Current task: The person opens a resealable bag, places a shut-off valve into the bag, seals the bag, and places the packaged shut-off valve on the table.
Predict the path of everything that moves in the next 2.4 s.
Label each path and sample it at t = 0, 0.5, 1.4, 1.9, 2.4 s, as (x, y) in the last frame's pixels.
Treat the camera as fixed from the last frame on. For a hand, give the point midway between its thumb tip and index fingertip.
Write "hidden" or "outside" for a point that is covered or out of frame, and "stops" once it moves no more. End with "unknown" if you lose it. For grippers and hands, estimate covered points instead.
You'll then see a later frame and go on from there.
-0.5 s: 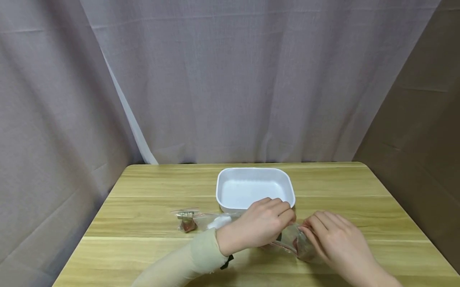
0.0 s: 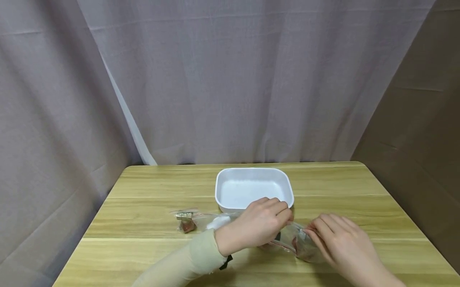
right hand: (316, 229) (324, 233) (343, 242) (348, 246) (354, 250)

